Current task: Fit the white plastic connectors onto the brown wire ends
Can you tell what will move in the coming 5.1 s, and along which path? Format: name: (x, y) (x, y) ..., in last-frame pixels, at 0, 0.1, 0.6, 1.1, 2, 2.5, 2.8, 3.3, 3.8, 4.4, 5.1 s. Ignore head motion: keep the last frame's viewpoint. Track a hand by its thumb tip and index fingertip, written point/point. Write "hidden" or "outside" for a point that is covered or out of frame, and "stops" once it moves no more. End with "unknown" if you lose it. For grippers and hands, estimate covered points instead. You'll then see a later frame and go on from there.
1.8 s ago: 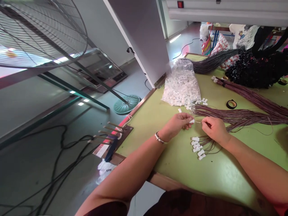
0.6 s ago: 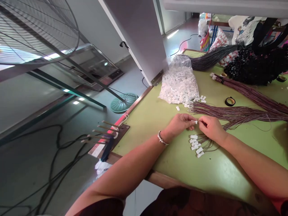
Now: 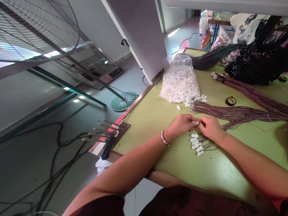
single brown wire: (199, 123) (200, 125) (201, 129) (201, 129) (201, 129) (201, 129) (201, 129) (201, 129) (201, 129) (201, 129) hidden
white plastic connector: (197, 123) (196, 125) (193, 128) stops
white plastic connector: (178, 107) (178, 107) (180, 106) (183, 104) (183, 104) (183, 104) (196, 114) (194, 115) (196, 116) (197, 116) (199, 123)
left hand: (198, 124)/(197, 124) (197, 128)/(197, 128) (191, 111)/(195, 112) (183, 104)/(186, 103) (182, 105)/(177, 105) (183, 107)/(182, 107) (196, 115)/(196, 114) (195, 115)/(195, 114) (198, 116)/(196, 117) (199, 117)/(197, 118) (194, 120)/(195, 121)
right hand: (201, 123)/(201, 126) (202, 121)/(200, 122) (198, 121)/(199, 122) (203, 111)/(203, 113) (201, 115)/(200, 115) (203, 113)/(204, 116) (204, 115)/(203, 117) (203, 117)/(204, 118) (203, 118)/(202, 119) (204, 118)/(203, 120) (202, 114)/(201, 114)

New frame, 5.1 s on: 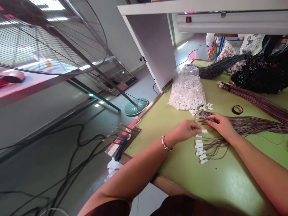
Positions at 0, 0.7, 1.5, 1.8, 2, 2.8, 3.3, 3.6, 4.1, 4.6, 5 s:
white plastic connector: (204, 131) (219, 144) stops
white plastic connector: hidden hidden hidden hidden (194, 122) (202, 125) (199, 122) (201, 123) (202, 125) (205, 125) (205, 125)
left hand: (200, 127)/(200, 129) (196, 102)/(194, 101) (189, 128)/(191, 128) (188, 124)/(191, 124) (194, 121)/(195, 121) (204, 124)/(202, 125) (199, 120)/(201, 121) (200, 124)/(200, 122) (203, 127)/(199, 125) (206, 127)/(202, 126) (207, 124)/(203, 125)
right hand: (208, 122)/(207, 121) (208, 124)/(207, 124) (207, 127)/(207, 127) (207, 125)/(207, 123) (208, 123)/(209, 123) (207, 122)/(211, 127) (210, 122)/(211, 125) (210, 123)/(212, 125) (209, 125)/(211, 127) stops

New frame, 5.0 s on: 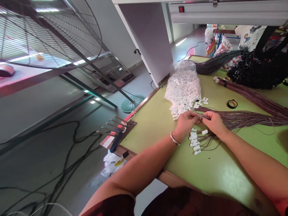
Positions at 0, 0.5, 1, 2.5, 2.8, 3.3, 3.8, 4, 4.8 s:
white plastic connector: (199, 118) (198, 117) (199, 117) (194, 135) stops
white plastic connector: hidden hidden hidden hidden hidden (193, 124) (197, 122) (196, 120) (195, 118)
left hand: (201, 117)/(197, 118) (200, 119)/(197, 117) (200, 119)/(195, 119) (194, 127)/(196, 128) (177, 119)/(178, 119) (195, 122)/(194, 120) (199, 120)/(197, 121) (198, 118)/(196, 119) (195, 115)/(195, 118)

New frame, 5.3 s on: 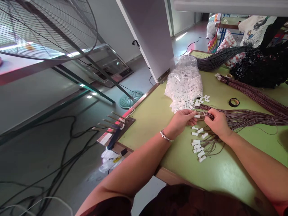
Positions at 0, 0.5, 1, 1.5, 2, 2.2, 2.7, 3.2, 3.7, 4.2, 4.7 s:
white plastic connector: (197, 116) (202, 118) (200, 118) (202, 119) (201, 120) (198, 118) (201, 120) (213, 140) (195, 137) stops
white plastic connector: hidden hidden hidden hidden hidden hidden hidden hidden (188, 114) (188, 110) (194, 117)
left hand: (198, 113)/(197, 116) (203, 120)/(201, 121) (203, 121)/(200, 122) (203, 121)/(199, 123) (203, 123)/(200, 123) (202, 121)/(199, 120) (203, 122)/(201, 122) (209, 149)/(212, 147) (186, 114)/(186, 116) (189, 113)/(189, 114) (195, 116)/(196, 117)
right hand: (207, 117)/(209, 119) (206, 120)/(206, 121) (205, 121)/(205, 121) (206, 121)/(205, 121) (206, 122)/(205, 123) (206, 121)/(206, 122) (206, 121)/(205, 122) (202, 119)/(200, 119) (203, 122)/(199, 120) (202, 118)/(201, 120) (203, 118)/(204, 120)

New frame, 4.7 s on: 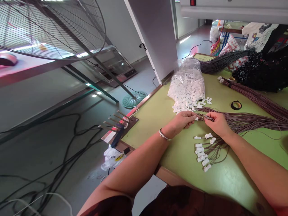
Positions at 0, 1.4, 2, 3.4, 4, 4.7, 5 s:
white plastic connector: (196, 119) (199, 133) (197, 135) stops
white plastic connector: hidden hidden hidden (196, 116) (199, 121) stops
left hand: (198, 117)/(198, 118) (201, 133)/(202, 133) (189, 112)/(189, 114) (199, 119)/(198, 116) (200, 123)/(200, 122) (202, 125)/(199, 123) (203, 125)/(199, 123)

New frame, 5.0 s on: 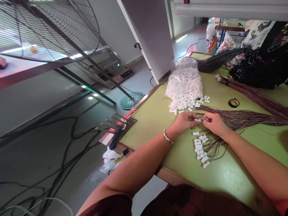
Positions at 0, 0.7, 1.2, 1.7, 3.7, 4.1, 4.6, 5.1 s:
white plastic connector: (198, 121) (199, 121) (197, 130) stops
white plastic connector: hidden hidden hidden hidden (195, 116) (199, 118) (199, 119) (200, 120)
left hand: (202, 123)/(198, 121) (198, 123)/(199, 124) (194, 124)/(194, 126) (189, 111)/(190, 114) (196, 117)/(195, 112) (199, 119)/(199, 119) (200, 121)/(198, 119) (202, 123)/(199, 122)
right hand: (204, 123)/(204, 124) (204, 123)/(205, 124) (202, 117)/(201, 117) (201, 121)/(201, 123) (204, 119)/(205, 122) (203, 120)/(206, 123) (205, 121)/(206, 124) (204, 123)/(204, 125)

